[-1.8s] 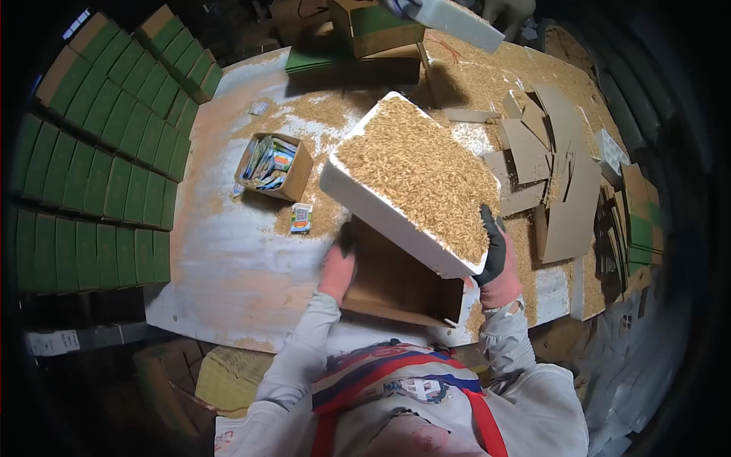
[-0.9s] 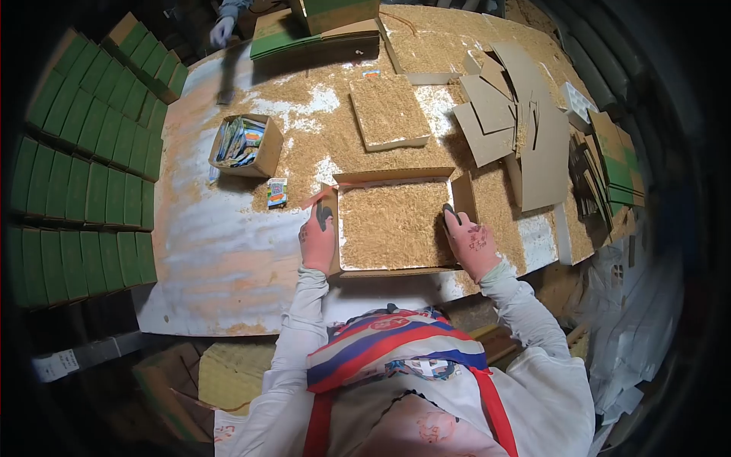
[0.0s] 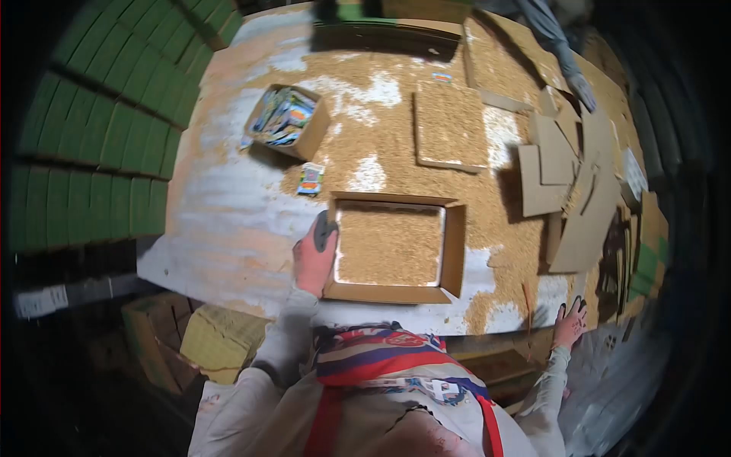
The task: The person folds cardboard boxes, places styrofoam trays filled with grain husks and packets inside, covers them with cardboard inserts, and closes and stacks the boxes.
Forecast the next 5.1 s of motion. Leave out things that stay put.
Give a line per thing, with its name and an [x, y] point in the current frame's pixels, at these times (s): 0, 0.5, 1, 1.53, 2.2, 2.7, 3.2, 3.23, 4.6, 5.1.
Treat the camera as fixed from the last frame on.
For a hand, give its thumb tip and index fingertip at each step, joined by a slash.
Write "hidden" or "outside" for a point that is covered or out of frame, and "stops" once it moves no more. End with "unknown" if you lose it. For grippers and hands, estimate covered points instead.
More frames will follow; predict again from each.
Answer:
green and brown cardboard box: [393, 248] [398, 246] [398, 246] [398, 246] [304, 253] [136, 258] stops
brown cardboard insert: hidden [571, 179] [412, 248] [397, 248] hidden hidden hidden hidden hidden hidden
bundle of flattened boxes: [158, 337] [158, 337] [158, 337] [158, 337] [158, 337] [158, 337] [158, 342] [159, 342] [231, 324] [387, 274]
left hand: [329, 230]/[321, 214] [306, 186]/[297, 177] [309, 224]/[303, 201] [317, 235]/[309, 215] [248, 276]/[244, 266] [175, 373]/[175, 371] [170, 384]/[172, 376] [170, 383]/[172, 376] [210, 340]/[214, 336] [291, 292]/[297, 281]
right hand: [563, 305]/[581, 296] [588, 220]/[594, 213] [344, 273]/[350, 273] [444, 259]/[441, 248] [334, 271]/[336, 262] [149, 276]/[148, 258] [143, 305]/[143, 309] [144, 306]/[144, 309] [289, 294]/[284, 280] [492, 298]/[484, 290]

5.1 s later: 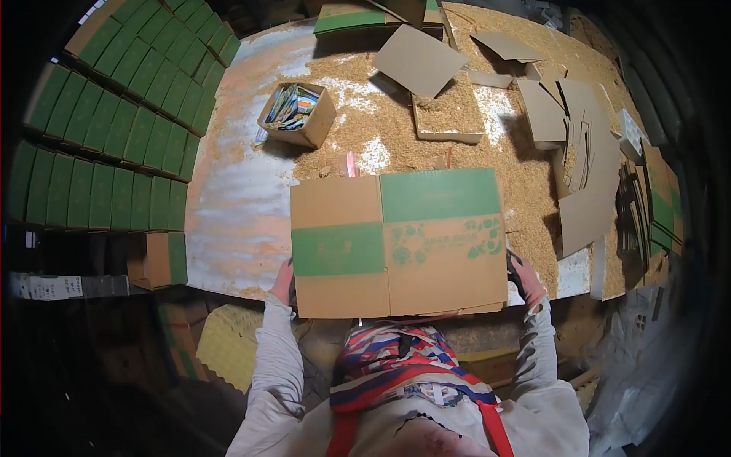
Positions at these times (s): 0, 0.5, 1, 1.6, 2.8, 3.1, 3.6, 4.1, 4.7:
bundle of flattened boxes: [397, 243] [490, 243] stops
green and brown cardboard box: [397, 243] [406, 243] [399, 196] [423, 201] [372, 226] [361, 227] [365, 235] [368, 240] [414, 212]
white foam tray of husks: hidden hidden hidden hidden hidden hidden [580, 189] [575, 201] [572, 150]
pile of cardboard inserts: [580, 154] [580, 154] [580, 154] [580, 154] [580, 154] [581, 155] [589, 129] [591, 124] [591, 124]
left hand: [301, 262]/[308, 255] [318, 258]/[305, 228] [310, 230]/[329, 218] [432, 233]/[477, 215] [300, 195]/[285, 167] [294, 192]/[276, 179] [298, 195]/[283, 179] [292, 192]/[289, 181] [341, 154]/[334, 140]
right hand: [507, 258]/[499, 254] [405, 250]/[419, 211] [448, 214]/[444, 181] [452, 261]/[442, 246] [515, 203]/[515, 188] [596, 238]/[591, 233] [623, 163]/[617, 160] [594, 211]/[595, 227] [637, 213]/[615, 192]

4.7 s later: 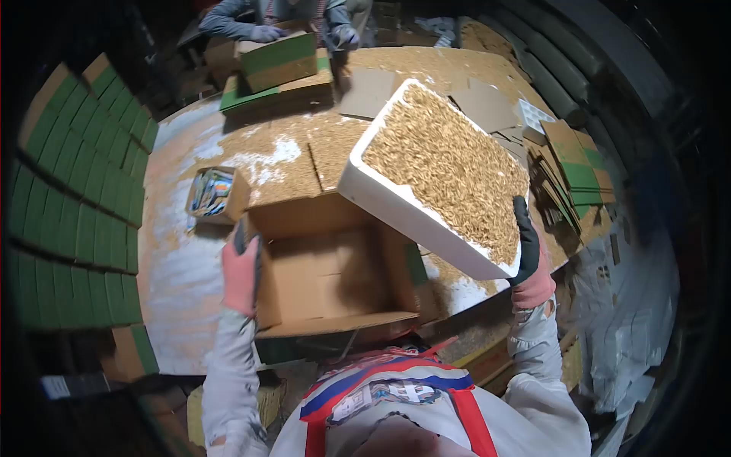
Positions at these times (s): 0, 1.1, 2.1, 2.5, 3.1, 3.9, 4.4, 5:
green and brown cardboard box: [331, 265] [371, 252] [365, 243] stops
white foam tray of husks: [440, 177] [350, 241] stops
brown cardboard insert: hidden [409, 121] [409, 75] [426, 99] [424, 79] [337, 175] [511, 79] [376, 150]
small carton of packets: [217, 194] [217, 194] [281, 165] stops
small colorful packet: [189, 220] [189, 220] [189, 220] [208, 213] [256, 147] hidden hidden hidden
small colorful packet: hidden hidden hidden hidden hidden hidden [311, 227] [315, 241]
left hand: [255, 236]/[248, 223] [283, 216]/[277, 199] [270, 172]/[264, 168] [205, 217]/[197, 216] [251, 178]/[236, 156] [227, 191]/[221, 164] [317, 214]/[313, 181] [256, 159]/[256, 148]
right hand: [520, 204]/[496, 194] [421, 147]/[439, 117] [479, 120]/[481, 109] [486, 141]/[486, 132] [491, 171]/[486, 154] [426, 224]/[426, 180] [523, 184]/[507, 168] [440, 218]/[434, 188]

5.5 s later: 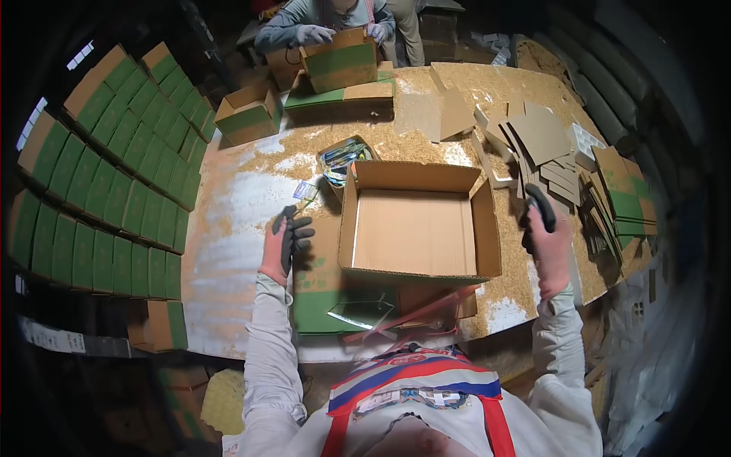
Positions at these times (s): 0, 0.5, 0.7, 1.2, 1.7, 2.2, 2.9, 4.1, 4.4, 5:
bundle of flattened boxes: [354, 291] [354, 291] [354, 291] [354, 291] [354, 291] [380, 270] [438, 275] stops
green and brown cardboard box: [419, 223] [389, 226] [291, 263] [134, 326] [139, 325] stops
green and brown cardboard box: hidden hidden hidden hidden hidden [369, 270] [389, 249] [425, 216] [418, 239] [381, 250]
left hand: [294, 216]/[299, 207] [344, 259]/[322, 238] [213, 312]/[204, 293] [147, 349]/[139, 342] [147, 361]/[150, 351] [250, 314]/[251, 305] [263, 286]/[269, 273] [435, 209]/[451, 187] [372, 187]/[341, 143] [317, 237]/[309, 224]
right hand: [514, 215]/[511, 203] [442, 226]/[441, 214] [325, 271]/[328, 260] [144, 329]/[149, 320] [162, 326]/[164, 314] [326, 259]/[337, 227] [433, 242]/[436, 200] [474, 228]/[505, 167] [469, 238]/[506, 196] [494, 228]/[483, 227]

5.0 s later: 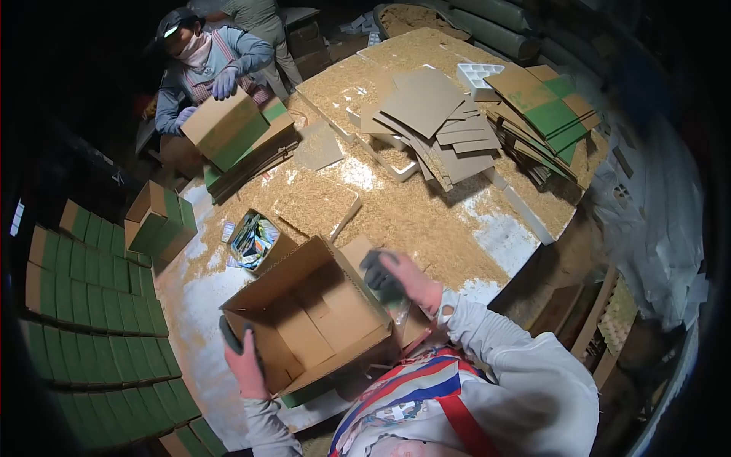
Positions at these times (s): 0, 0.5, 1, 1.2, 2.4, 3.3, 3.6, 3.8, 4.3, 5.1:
pile of cardboard inserts: [436, 123] [436, 94] [433, 102] stops
green and brown cardboard box: [306, 318] [308, 340] [310, 328] [313, 336] [338, 303] [352, 285] [364, 293] stops
white foam tray of husks: [392, 158] [392, 158] [394, 157] [395, 161] [247, 237] [337, 297] [349, 298] stops
small colorful packet: hidden hidden hidden hidden hidden [221, 267] [221, 267] [230, 260] [237, 265] [232, 268]
brown cardboard insert: hidden hidden hidden hidden hidden hidden hidden hidden [374, 108] [352, 166]
left hand: [239, 343]/[232, 332] [244, 347]/[228, 345] [248, 339]/[214, 332] [246, 350]/[220, 348] [252, 309]/[234, 295] [263, 311]/[243, 293] [226, 282]/[232, 281] [232, 263]/[219, 262] [245, 270]/[234, 264] [223, 272]/[220, 275]
right hand: [390, 254]/[383, 253] [442, 115]/[436, 106] [418, 136]/[421, 141] [419, 129]/[423, 139] [314, 260]/[303, 210] [343, 302]/[334, 287] [278, 294]/[267, 283] [301, 169]/[301, 159] [381, 124]/[380, 118] [399, 145]/[402, 136]

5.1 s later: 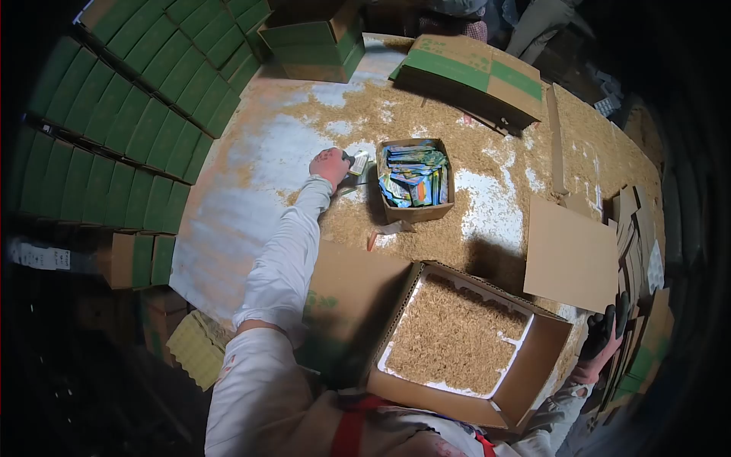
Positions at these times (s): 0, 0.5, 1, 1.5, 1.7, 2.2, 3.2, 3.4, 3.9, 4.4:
bundle of flattened boxes: [348, 314] [348, 314] [348, 314] [348, 314] [348, 314] [348, 314] [392, 309] [447, 337] [483, 345] [483, 345]
small carton of packets: [415, 178] [415, 178] [415, 178] [415, 178] [415, 178] [415, 178] [415, 178] [415, 178] [423, 178] [540, 215]
green and brown cardboard box: [466, 346] [466, 346] [466, 346] [458, 334] [341, 302] [112, 248] [111, 257] stops
brown cardboard insert: [571, 254] [480, 345] [472, 375] hidden hidden hidden hidden hidden hidden hidden
left hand: [347, 160]/[339, 157] [395, 329]/[396, 289] [430, 375]/[454, 355] [397, 351]/[364, 294] [188, 311]/[183, 281] [115, 269]/[114, 261] [315, 303]/[332, 304] [368, 333]/[382, 334] [409, 170]/[402, 165] [324, 206]/[306, 203]
right hand: [615, 308]/[617, 295] [532, 421]/[546, 399] [545, 414]/[546, 390] [487, 357]/[489, 339] [345, 342]/[351, 318] [116, 277]/[119, 264] [431, 341]/[453, 316] [482, 361]/[505, 337] [517, 370]/[540, 342] [517, 369]/[539, 344]

